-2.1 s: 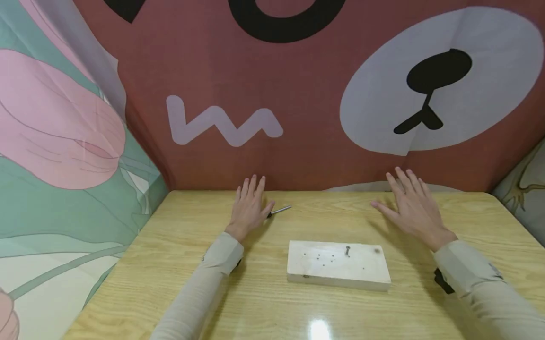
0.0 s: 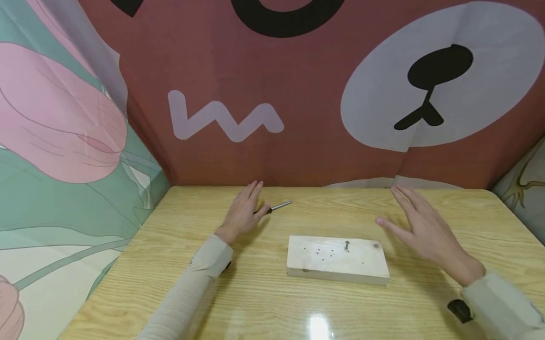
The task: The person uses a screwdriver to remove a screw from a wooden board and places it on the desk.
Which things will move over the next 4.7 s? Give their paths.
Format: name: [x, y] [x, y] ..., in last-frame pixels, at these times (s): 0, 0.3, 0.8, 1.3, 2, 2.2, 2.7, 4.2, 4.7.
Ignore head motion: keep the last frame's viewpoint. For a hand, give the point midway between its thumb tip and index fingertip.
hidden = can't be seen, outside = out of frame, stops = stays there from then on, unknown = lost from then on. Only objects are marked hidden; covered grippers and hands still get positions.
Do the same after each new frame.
right hand: [388, 204] [385, 207] [380, 220] [378, 229] [373, 244] [372, 247] [369, 253] [371, 259] [371, 257]

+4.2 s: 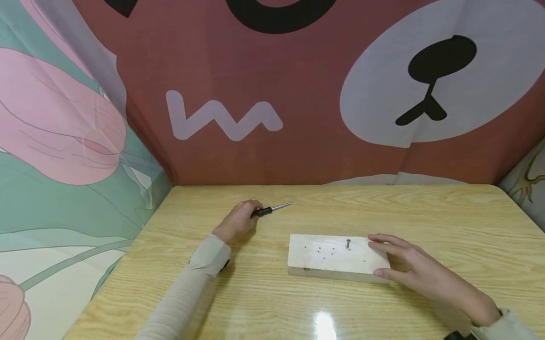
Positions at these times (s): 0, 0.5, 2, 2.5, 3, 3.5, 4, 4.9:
black-handled screwdriver: [270, 210] [269, 207] [276, 205] [280, 203] [285, 203] [290, 205] [294, 206] [300, 204]
left hand: [263, 214] [262, 211] [269, 208] [273, 207] [276, 206] [281, 209] [286, 209] [294, 207]

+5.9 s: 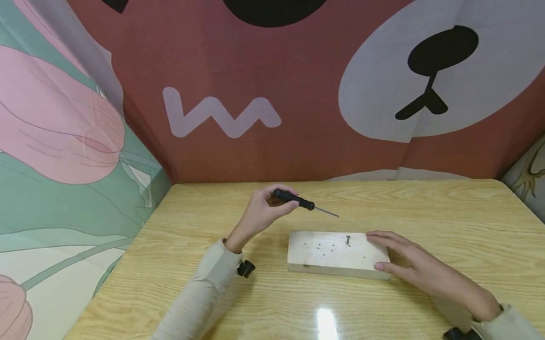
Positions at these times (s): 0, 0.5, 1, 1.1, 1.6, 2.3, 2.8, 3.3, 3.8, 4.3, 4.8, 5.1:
black-handled screwdriver: [306, 203] [312, 200] [317, 196] [318, 196] [326, 199] [340, 206] [342, 208] [345, 207] [347, 209] stops
left hand: [301, 201] [306, 194] [314, 186] [315, 186] [327, 186] [345, 192] [349, 195] [352, 193] [354, 199] stops

